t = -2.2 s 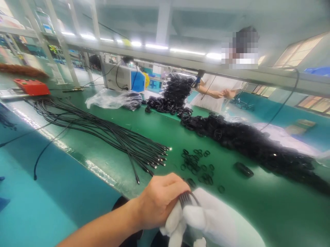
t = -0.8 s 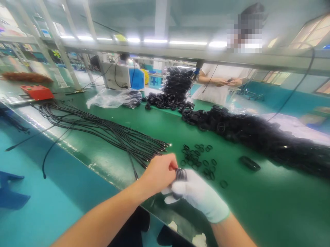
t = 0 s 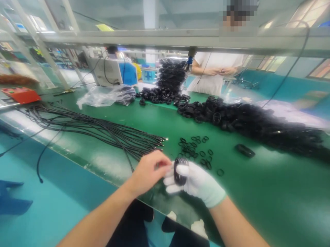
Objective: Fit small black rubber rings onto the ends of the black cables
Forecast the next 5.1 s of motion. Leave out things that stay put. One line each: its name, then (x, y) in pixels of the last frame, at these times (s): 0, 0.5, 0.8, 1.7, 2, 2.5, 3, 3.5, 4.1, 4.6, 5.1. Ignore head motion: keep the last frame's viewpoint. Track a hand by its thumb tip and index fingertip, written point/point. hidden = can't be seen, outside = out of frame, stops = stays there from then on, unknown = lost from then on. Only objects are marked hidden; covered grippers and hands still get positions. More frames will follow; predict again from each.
black cable: (180, 172) (175, 176) (190, 164) (192, 159) (196, 165) (191, 162) (181, 167) (199, 167) (185, 164) (180, 159) (177, 162)
small black rubber ring: hidden hidden hidden hidden (181, 168) (176, 164) (183, 179) (193, 164) hidden hidden hidden
left hand: (172, 172)/(174, 169) (165, 167)/(172, 167) (168, 157)/(172, 153) (182, 157)/(178, 163) (176, 163)/(173, 167) (172, 173)/(181, 156) (179, 185)/(178, 168) (180, 165)/(183, 167) (179, 154)/(189, 152) (176, 148)/(177, 151) (177, 161)/(174, 166)
right hand: (177, 169)/(169, 167) (167, 183)/(164, 182) (185, 164)/(180, 161) (184, 155)/(183, 153) (192, 177)/(184, 166) (184, 169)/(179, 155) (172, 178)/(175, 150) (199, 180)/(185, 159) (193, 156)/(178, 161) (180, 163)/(175, 152) (176, 171)/(171, 159)

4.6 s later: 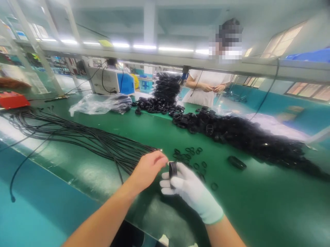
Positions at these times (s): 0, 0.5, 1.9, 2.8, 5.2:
black cable: (173, 174) (171, 176) hidden (226, 160) (226, 160)
black cable: hidden hidden (103, 163) hidden (178, 197)
left hand: (170, 162)/(171, 165) (170, 176)/(167, 182) (101, 165)/(104, 164) unknown
right hand: (173, 178)/(169, 166) (168, 187)/(165, 173) unknown

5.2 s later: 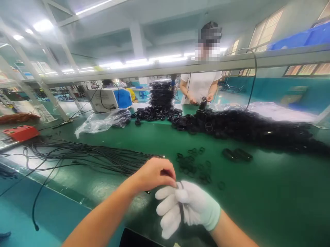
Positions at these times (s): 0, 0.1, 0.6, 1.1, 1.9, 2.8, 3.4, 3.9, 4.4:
black cable: (180, 202) (181, 202) (179, 191) (181, 190) (170, 218) (175, 191) (174, 210) (166, 202) (138, 224)
left hand: (178, 184)/(174, 183) (174, 178)/(174, 182) (172, 200)/(168, 201) (161, 183)/(164, 188) (166, 197)/(164, 196) (170, 195)/(165, 200) (168, 195)/(166, 195) (119, 218)/(119, 225) unknown
right hand: (180, 194)/(160, 197) (182, 193)/(161, 189) (172, 183)/(165, 179) (180, 179)/(172, 177) (165, 211)/(163, 211) (168, 181)/(164, 178) (169, 202)/(159, 207) (172, 207)/(156, 202) outside

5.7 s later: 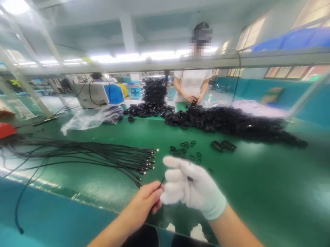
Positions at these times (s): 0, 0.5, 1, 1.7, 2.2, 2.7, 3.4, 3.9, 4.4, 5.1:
black cable: (163, 181) (168, 202) (157, 213) (154, 222) (165, 189) (162, 212) (157, 234) (168, 195) (158, 218) (162, 220)
right hand: (182, 165)/(167, 164) (167, 160)/(159, 161) (150, 212)/(131, 214) (153, 225)/(138, 228) (159, 183)/(154, 178) (164, 200)/(159, 195) (154, 232)/(155, 223) (165, 179)/(157, 173) (154, 212)/(145, 209) (159, 219)/(150, 223)

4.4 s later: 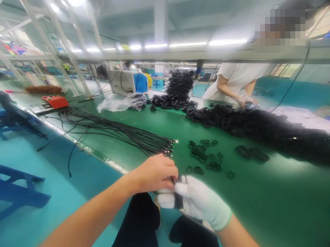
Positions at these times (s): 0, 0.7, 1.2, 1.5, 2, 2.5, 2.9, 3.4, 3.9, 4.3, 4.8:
black cable: (178, 194) (182, 197) (174, 188) (171, 187) (172, 197) (174, 191) (180, 177) (186, 170) (186, 170) (184, 171) (195, 168)
left hand: (175, 185)/(173, 182) (176, 181)/(177, 182) (168, 178)/(171, 177) (166, 184)/(168, 180) (166, 187)/(176, 181) (174, 186)/(182, 186) (172, 169)/(184, 170) (180, 162)/(185, 159) (179, 162)/(183, 160) (178, 165)/(181, 166) (180, 158)/(182, 156)
right hand: (177, 187)/(169, 183) (182, 194)/(171, 196) (171, 191)/(160, 197) (165, 198)/(157, 208) (166, 220)/(164, 227) (170, 171)/(179, 186) (181, 181)/(176, 157) (183, 172)/(171, 165) (181, 168)/(174, 167) (176, 173)/(175, 177) (192, 164)/(187, 163)

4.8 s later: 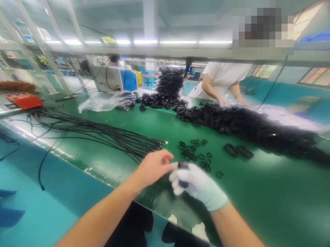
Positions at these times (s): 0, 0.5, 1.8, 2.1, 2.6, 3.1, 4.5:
black cable: (183, 174) (202, 160) (183, 172) (178, 174) (193, 172) (184, 170) (175, 168)
small black rubber ring: hidden hidden (177, 170) (181, 185) (182, 179) hidden hidden
left hand: (168, 163)/(170, 159) (178, 170)/(178, 173) (173, 179)/(181, 159) (180, 191)/(180, 172) (175, 176)/(175, 182) (180, 166)/(190, 161) (177, 169)/(174, 172)
right hand: (180, 170)/(175, 168) (197, 155)/(192, 152) (177, 181)/(171, 164) (172, 183)/(173, 158) (187, 187)/(179, 167) (184, 181)/(175, 174) (173, 175)/(169, 161)

